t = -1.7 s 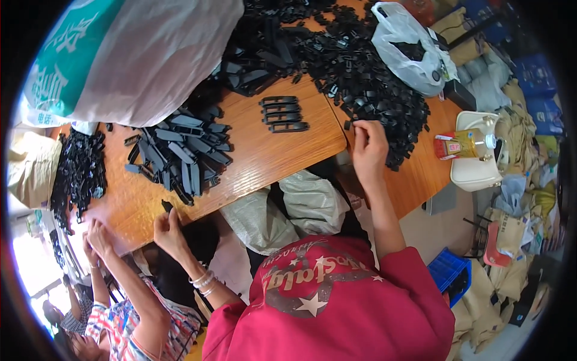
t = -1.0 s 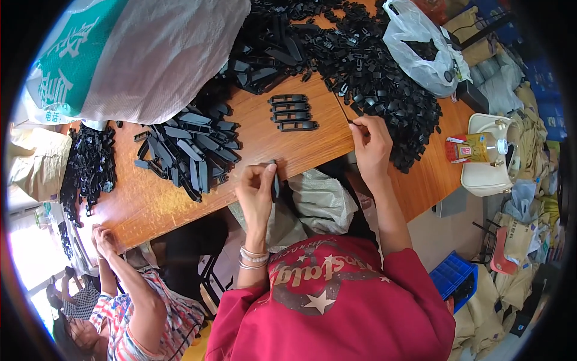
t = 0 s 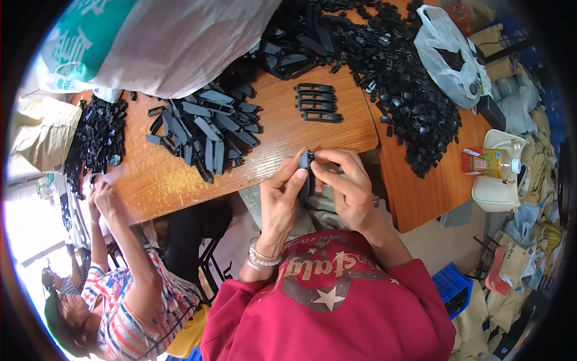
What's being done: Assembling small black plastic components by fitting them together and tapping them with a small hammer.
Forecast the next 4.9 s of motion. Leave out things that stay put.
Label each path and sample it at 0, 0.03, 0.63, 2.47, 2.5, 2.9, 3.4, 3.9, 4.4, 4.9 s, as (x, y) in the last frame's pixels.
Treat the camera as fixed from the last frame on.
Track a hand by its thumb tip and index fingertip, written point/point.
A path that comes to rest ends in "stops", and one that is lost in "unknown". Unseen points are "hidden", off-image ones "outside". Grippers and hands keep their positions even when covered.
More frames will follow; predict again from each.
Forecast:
long black plastic shell: (305, 175) (305, 176) (327, 135) (328, 123) stops
long black plastic shell: hidden hidden hidden (329, 168) (324, 174) (319, 177) (315, 180) (326, 157) (327, 129) (327, 129)
long black plastic shell: hidden hidden hidden hidden hidden hidden hidden hidden (215, 157) (282, 167)
left hand: (304, 171)/(306, 149) (304, 171)/(307, 150) (207, 146)/(212, 124) (318, 173)/(314, 169) (318, 172)/(314, 164) (313, 173)/(317, 156) (316, 182)/(318, 161) (256, 165)/(253, 162) (220, 157)/(208, 152) (284, 166)/(282, 158)
right hand: (326, 178)/(314, 164) (327, 178)/(314, 165) (344, 141)/(345, 129) (342, 167)/(341, 161) (341, 168)/(340, 161) (331, 170)/(333, 163) (330, 181)/(325, 166) (338, 162)/(340, 151) (390, 133)/(393, 129) (388, 137)/(393, 131)

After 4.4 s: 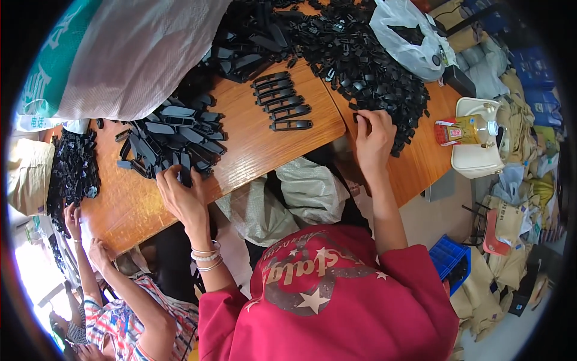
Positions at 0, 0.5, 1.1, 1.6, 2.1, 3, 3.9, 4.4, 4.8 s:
long black plastic shell: (185, 171) (252, 170) (287, 190) (287, 192) (286, 209) (290, 127) stops
long black plastic shell: hidden hidden hidden hidden hidden (176, 181) (283, 182) (284, 186) (282, 199)
left hand: (191, 170)/(178, 168) (255, 169)/(252, 161) (285, 194)/(290, 171) (292, 194)/(282, 163) (282, 193)/(298, 190) (179, 175)/(173, 171) (264, 173)/(293, 169) (277, 181)/(296, 173) (272, 179)/(291, 200)
right hand: (358, 118)/(360, 114) (356, 122)/(360, 116) (300, 174)/(299, 164) (301, 190)/(293, 178) (300, 193)/(285, 183) (356, 108)/(357, 104) (321, 150)/(325, 142) (294, 185)/(293, 174) (296, 190)/(289, 178)

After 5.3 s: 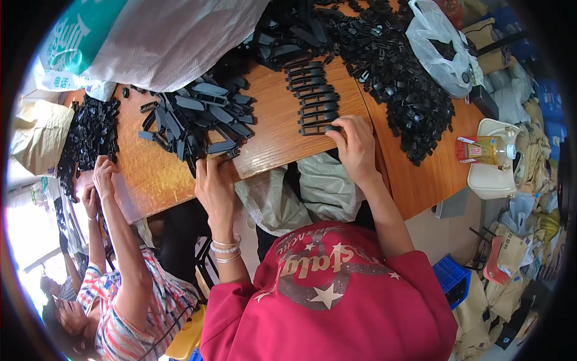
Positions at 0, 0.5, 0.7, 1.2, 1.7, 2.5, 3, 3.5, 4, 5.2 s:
long black plastic shell: (225, 156) (240, 161) (240, 162) (250, 169) (300, 174) (311, 191) (315, 197) (309, 198) (323, 168) (299, 140)
small black plastic clip: hidden hidden (397, 126) (405, 123) (338, 150) (311, 172) (318, 178) hidden hidden hidden
left hand: (224, 164)/(220, 161) (241, 170)/(237, 166) (243, 164)/(238, 167) (249, 170)/(245, 174) (291, 176)/(296, 153) (305, 190)/(306, 163) (313, 194)/(311, 166) (306, 193)/(311, 168) (311, 179)/(311, 163) (302, 146)/(290, 133)
right hand: (328, 133)/(337, 125) (388, 123)/(395, 122) (388, 118)/(395, 119) (407, 123)/(408, 120) (343, 151)/(338, 142) (319, 182)/(320, 172) (324, 189)/(325, 180) (328, 194)/(314, 183) (345, 180)/(347, 164) (431, 107)/(429, 107)

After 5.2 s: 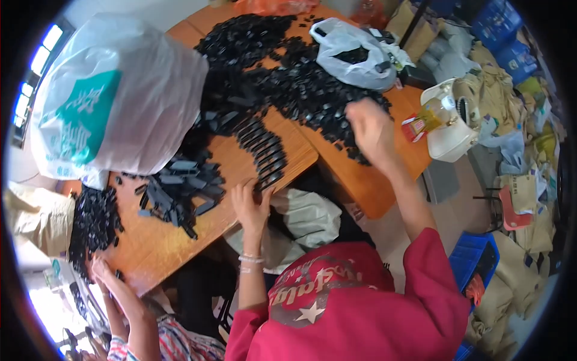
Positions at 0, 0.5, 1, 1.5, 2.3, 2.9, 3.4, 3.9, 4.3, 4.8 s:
long black plastic shell: (267, 184) (277, 174) (276, 176) (274, 177) stops
small hammer with black grip: hidden (399, 72) (324, 167) (324, 178) (321, 158) (305, 164) (305, 139) (293, 134) (292, 129) (282, 121)
left hand: (272, 188)/(258, 181) (273, 186)/(266, 177) (273, 192)/(273, 177) (274, 195)/(272, 177) (286, 184)/(278, 166) (293, 178)/(275, 156) (296, 175)/(267, 148) (300, 171)/(259, 140) (295, 163)/(256, 134) (284, 150)/(251, 127)
right hand: (360, 111)/(359, 112) (392, 61)/(392, 65) (344, 205)/(343, 175) (344, 216)/(339, 190) (340, 201)/(334, 174) (329, 194)/(321, 172) (325, 176)/(318, 149) (315, 168)/(307, 144) (311, 162)/(304, 138) (302, 154)/(294, 131)

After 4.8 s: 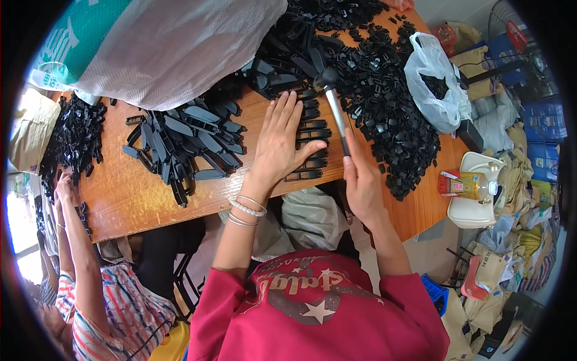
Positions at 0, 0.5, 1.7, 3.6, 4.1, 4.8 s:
long black plastic shell: (316, 154) (316, 154) (316, 154) hidden hidden (301, 148)
long black plastic shell: (311, 164) (311, 164) (311, 164) hidden hidden (305, 139)
long black plastic shell: (304, 175) (304, 175) (304, 175) (337, 148) (333, 128) (306, 108)
small hammer with black grip: (336, 113) (340, 110) (461, 126) (456, 133) stops
left hand: (325, 146)/(298, 101) (322, 136)/(300, 100) (315, 130)/(307, 99) (310, 149)/(292, 115) (291, 154)/(273, 129) (286, 183)/(298, 162)
right hand: (343, 160)/(346, 131) (349, 155)/(352, 126) (452, 125)/(458, 116) (323, 156)/(333, 135) (330, 136)/(328, 116) (319, 114)/(307, 104)

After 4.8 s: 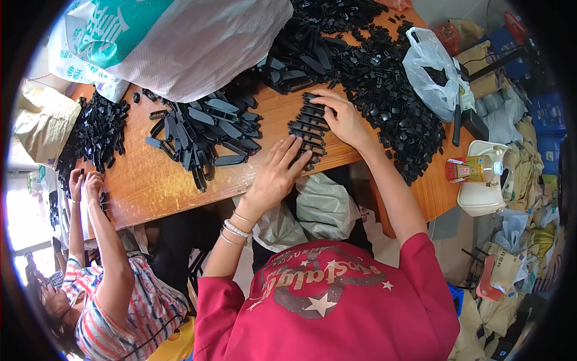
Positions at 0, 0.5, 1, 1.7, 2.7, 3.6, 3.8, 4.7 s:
long black plastic shell: hidden hidden (313, 162) (314, 152) (314, 152) (315, 151) (312, 151) (317, 149)
long black plastic shell: hidden (326, 150) (312, 142) stops
long black plastic shell: (313, 149) (324, 142) (310, 133) stops
long black plastic shell: (311, 140) (316, 133) (305, 125) stops
long black plastic shell: (306, 133) (313, 125) (307, 117) stops
long black plastic shell: (309, 126) (313, 117) (309, 109) stops
long black plastic shell: (312, 118) (313, 108) (308, 101) stops
left hand: (299, 171)/(309, 151) (316, 170)/(315, 148) (311, 171)/(306, 158) stops
right hand: (327, 108)/(316, 99) (326, 99)/(313, 92) (334, 84)/(342, 91) (323, 167)/(321, 162) (370, 113)/(367, 107) (325, 153)/(326, 149) (325, 155)/(324, 150) (367, 129)/(365, 124)

